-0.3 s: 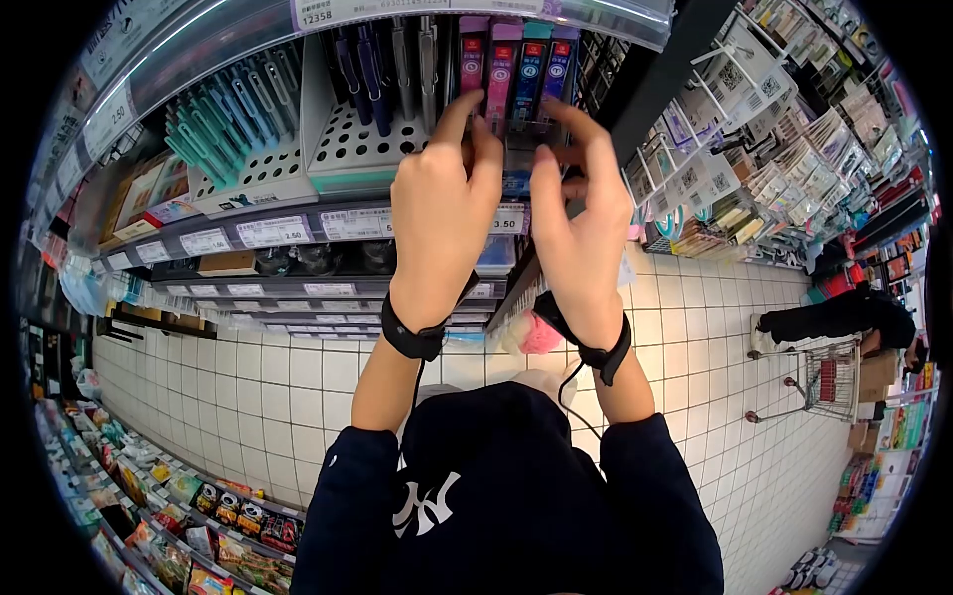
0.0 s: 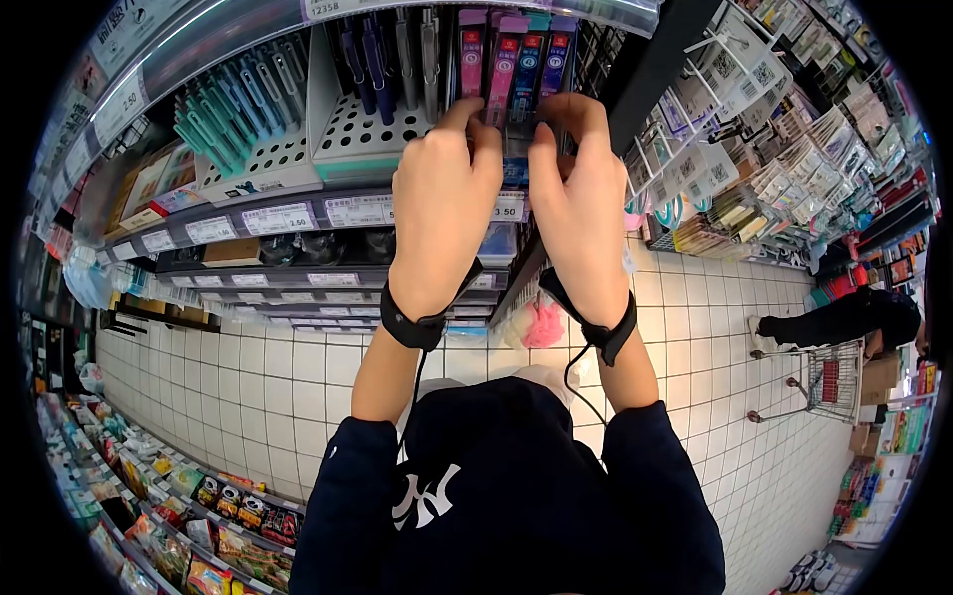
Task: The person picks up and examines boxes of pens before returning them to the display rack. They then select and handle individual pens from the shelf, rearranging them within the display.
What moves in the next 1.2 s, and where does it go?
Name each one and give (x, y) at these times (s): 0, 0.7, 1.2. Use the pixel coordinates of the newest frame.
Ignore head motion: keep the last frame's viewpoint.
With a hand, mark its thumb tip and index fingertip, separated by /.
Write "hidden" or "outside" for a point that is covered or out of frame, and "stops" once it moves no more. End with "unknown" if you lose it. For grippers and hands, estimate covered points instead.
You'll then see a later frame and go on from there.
pink pencil lead box: (503, 70) (504, 72) (499, 95)
black and light blue pencil lead box: (527, 73) (524, 74) (519, 93)
right hand: (545, 126)/(554, 104) (534, 114)/(539, 98) (521, 128)/(519, 112)

